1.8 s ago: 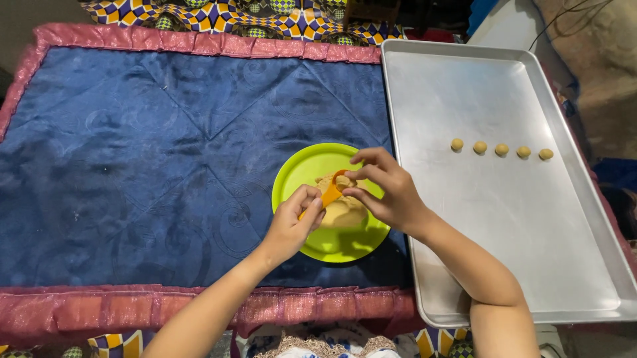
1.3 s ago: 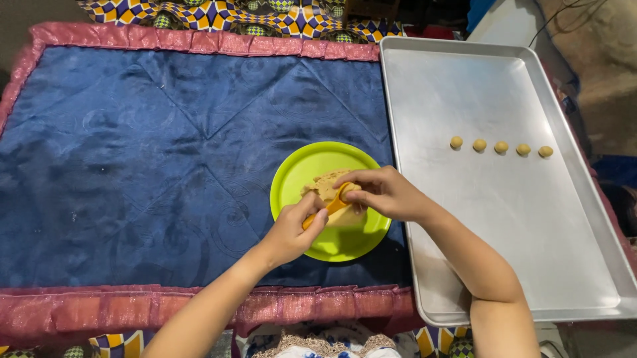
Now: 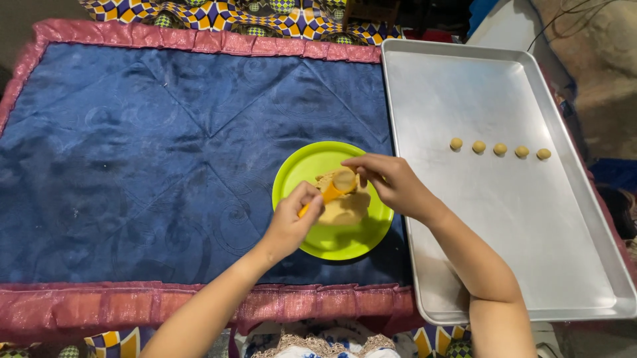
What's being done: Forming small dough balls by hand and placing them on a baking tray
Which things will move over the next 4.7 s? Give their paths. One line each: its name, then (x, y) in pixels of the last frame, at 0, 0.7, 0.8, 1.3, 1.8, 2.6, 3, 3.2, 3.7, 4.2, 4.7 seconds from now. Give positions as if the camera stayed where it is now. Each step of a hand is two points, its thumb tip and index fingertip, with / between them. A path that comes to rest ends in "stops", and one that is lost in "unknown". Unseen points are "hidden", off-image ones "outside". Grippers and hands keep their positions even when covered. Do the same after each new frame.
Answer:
orange plastic measuring spoon: (327, 195) (330, 201) (331, 202) (332, 204) (348, 208) (344, 207) (340, 207) stops
small yellow dough ball: (344, 180) (347, 185) (349, 185) (366, 172) (383, 158) hidden hidden hidden hidden hidden hidden
left hand: (320, 200)/(322, 203) (323, 204)/(325, 207) (324, 206)/(325, 209) (326, 207)/(327, 210) (341, 206)/(334, 199) (391, 155)/(391, 84) (388, 129)/(398, 119) (372, 140)/(393, 115) (352, 128)/(392, 115) (384, 153)/(417, 135) (389, 162)/(421, 145)
right hand: (360, 172)/(343, 168) (339, 193)/(337, 173) (340, 192)/(337, 176) (346, 182)/(337, 173) (380, 157)/(371, 156) (362, 171)/(368, 166) (397, 177)/(414, 122) (366, 192)/(363, 123) (362, 248)/(342, 166) (376, 250)/(337, 177) (375, 202)/(366, 130)

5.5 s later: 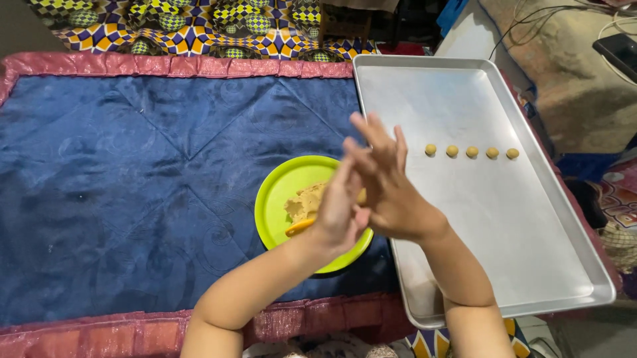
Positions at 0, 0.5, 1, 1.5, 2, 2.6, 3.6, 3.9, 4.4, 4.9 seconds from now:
left hand: (355, 161)/(385, 144) (358, 185)/(375, 136) (364, 166)/(401, 151) (371, 175)/(406, 158) (345, 160)/(381, 143) (334, 234)/(394, 155) (352, 219)/(389, 150) (366, 183)/(390, 142) (379, 181)/(408, 160) (354, 143)/(386, 139)
right hand: (352, 225)/(340, 151) (355, 279)/(305, 209) (360, 278)/(312, 208) (357, 229)/(345, 157) (356, 248)/(323, 184) (360, 254)/(323, 176) (357, 282)/(305, 204) (358, 270)/(315, 190) (358, 252)/(328, 167) (354, 233)/(329, 146)

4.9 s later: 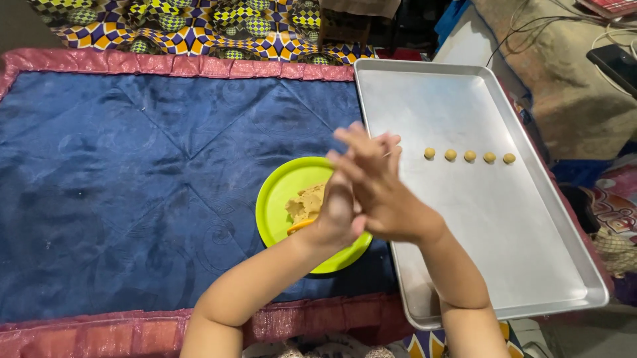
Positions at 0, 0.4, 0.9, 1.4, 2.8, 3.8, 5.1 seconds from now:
small yellow dough ball: hidden hidden (342, 180) (394, 172) (384, 183) (381, 184) (394, 186)
left hand: (356, 145)/(387, 142) (353, 180)/(384, 138) (336, 139)/(366, 130) (393, 174)/(407, 146) (394, 187)/(406, 157) (392, 191)/(401, 158) (387, 182)/(402, 153)
right hand: (356, 232)/(333, 147) (354, 228)/(340, 142) (342, 193)/(342, 160) (382, 168)/(384, 153) (375, 181)/(391, 169) (366, 187)/(383, 170) (373, 181)/(398, 167)

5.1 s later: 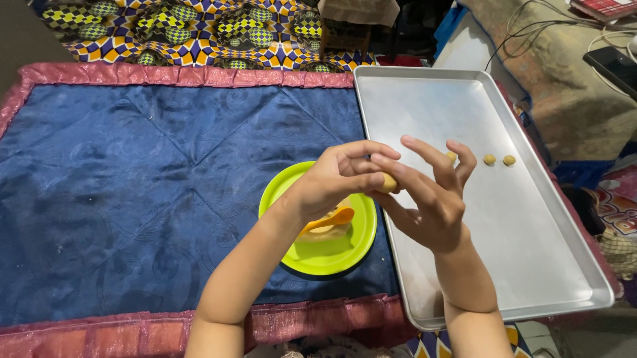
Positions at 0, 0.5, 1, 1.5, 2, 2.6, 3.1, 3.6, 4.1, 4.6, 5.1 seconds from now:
small yellow dough ball: (387, 183) (385, 186) (389, 184) (385, 187) (382, 186) (377, 183) (372, 188) (425, 123) (413, 149) (419, 143) (419, 143)
small yellow dough ball: (509, 160) (509, 160) (509, 160) (509, 160) (509, 160) (509, 160) (509, 160) (509, 160) (509, 160) (510, 150) (511, 143)
left hand: (381, 179)/(396, 152) (383, 175)/(393, 154) (385, 180)/(396, 157) (384, 179)/(397, 156) (384, 176)/(397, 156) (379, 169)/(401, 148) (379, 210)/(405, 154) (377, 178)/(387, 133) (381, 183)/(393, 147) (376, 182)/(390, 156) (383, 195)/(397, 170)
right hand: (367, 179)/(389, 164) (364, 182)/(385, 165) (363, 183)/(388, 164) (363, 181)/(386, 166) (363, 181)/(384, 166) (366, 179)/(384, 165) (376, 207)/(361, 176) (419, 136)/(417, 123) (404, 159)/(405, 150) (493, 132)/(491, 122) (505, 149)/(502, 146)

